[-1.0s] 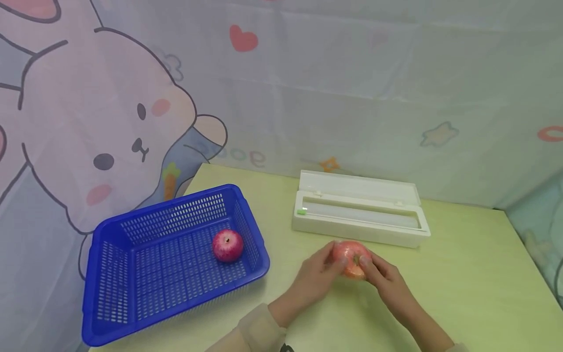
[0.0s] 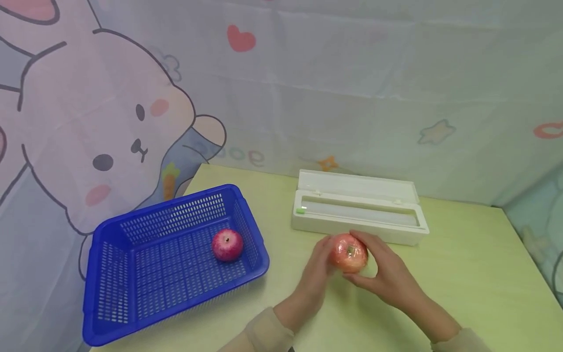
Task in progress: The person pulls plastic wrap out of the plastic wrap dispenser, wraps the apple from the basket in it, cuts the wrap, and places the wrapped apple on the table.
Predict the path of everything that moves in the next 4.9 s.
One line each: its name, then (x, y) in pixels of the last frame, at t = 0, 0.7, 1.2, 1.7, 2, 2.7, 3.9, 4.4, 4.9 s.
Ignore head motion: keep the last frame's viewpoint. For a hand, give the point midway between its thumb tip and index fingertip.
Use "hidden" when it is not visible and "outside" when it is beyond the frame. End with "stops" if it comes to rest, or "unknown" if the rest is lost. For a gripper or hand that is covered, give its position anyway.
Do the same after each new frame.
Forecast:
orange-red apple in plastic wrap: (349, 254) (344, 257) (344, 258) (331, 265) (321, 271) (291, 297) hidden hidden hidden
left hand: (339, 233) (336, 233) (334, 233) (327, 245) (314, 252) (288, 291) (317, 285) (340, 269) (349, 245)
right hand: (350, 248) (349, 251) (347, 252) (334, 259) (326, 264) (298, 287) unknown

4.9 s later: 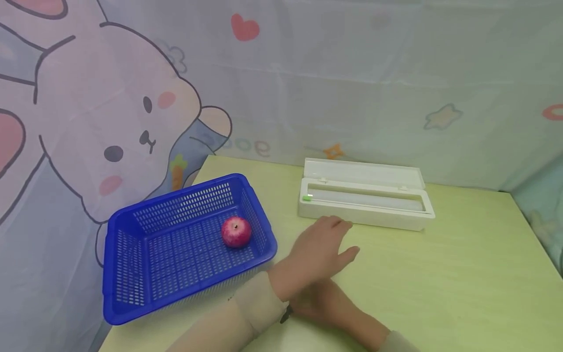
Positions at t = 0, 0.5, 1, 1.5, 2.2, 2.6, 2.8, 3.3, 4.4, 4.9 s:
left hand: (355, 231) (345, 208) (336, 206) (335, 207) (333, 200) (334, 200) (330, 197) (334, 194) (329, 204) (329, 200)
right hand: (301, 276) (364, 240) (394, 211) (399, 210) (400, 210) (400, 207) (401, 205) (401, 204) (406, 212) (406, 213)

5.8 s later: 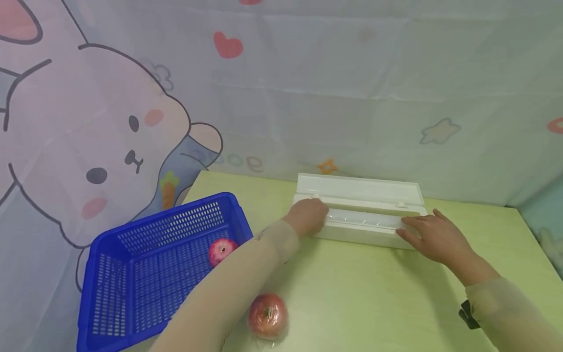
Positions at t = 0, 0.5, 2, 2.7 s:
left hand: (325, 214) (325, 214) (327, 202) unknown

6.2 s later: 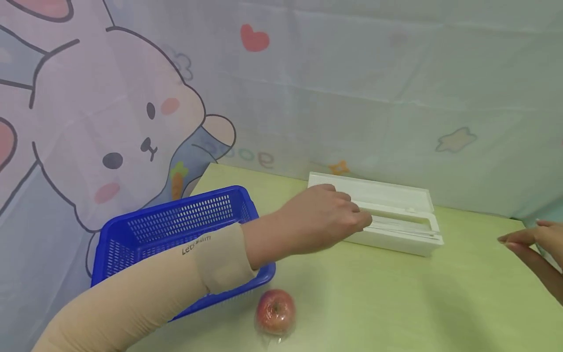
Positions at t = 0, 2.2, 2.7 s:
sheet of clear plastic wrap: (422, 238) (366, 283) hidden
left hand: (349, 219) (332, 336) unknown

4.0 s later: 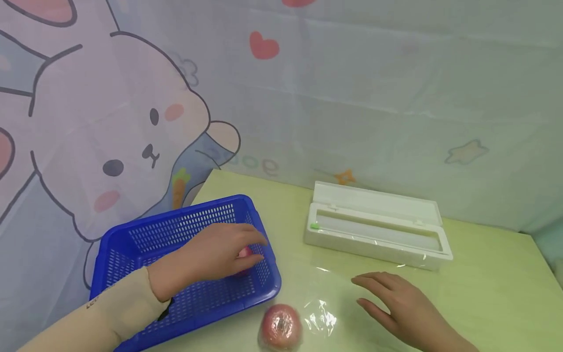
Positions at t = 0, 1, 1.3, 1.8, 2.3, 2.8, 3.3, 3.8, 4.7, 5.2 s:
crimson apple: (244, 256) (244, 256) (244, 256) (237, 260) (238, 257) (237, 233) (272, 236) (323, 264) (365, 290) (374, 287)
left hand: (272, 247) (246, 246) (248, 248) (250, 253) (251, 252) (251, 231) (285, 234) (330, 257) (364, 279) (376, 281)
right hand: (359, 281) (338, 279) (338, 282) (340, 284) (343, 284) (348, 282) (353, 274) (358, 264) (370, 267) (383, 268)

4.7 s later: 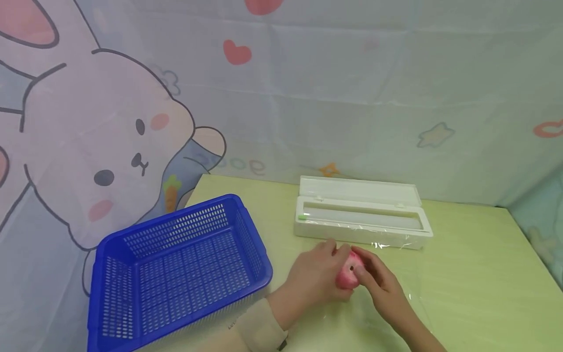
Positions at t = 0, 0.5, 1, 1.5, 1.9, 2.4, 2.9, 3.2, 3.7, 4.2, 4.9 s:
crimson apple: (350, 271) (359, 268) (371, 278) (371, 279) (368, 277) (365, 274) (367, 270) (366, 268) stops
left hand: (350, 262) (361, 263) (372, 270) (372, 271) (367, 268) (365, 264) (365, 261) (364, 259) (356, 268) (344, 293) (341, 296)
right hand: (355, 250) (367, 251) (377, 259) (376, 260) (372, 260) (371, 260) (373, 256) (372, 255) (377, 258) (382, 298) (389, 329)

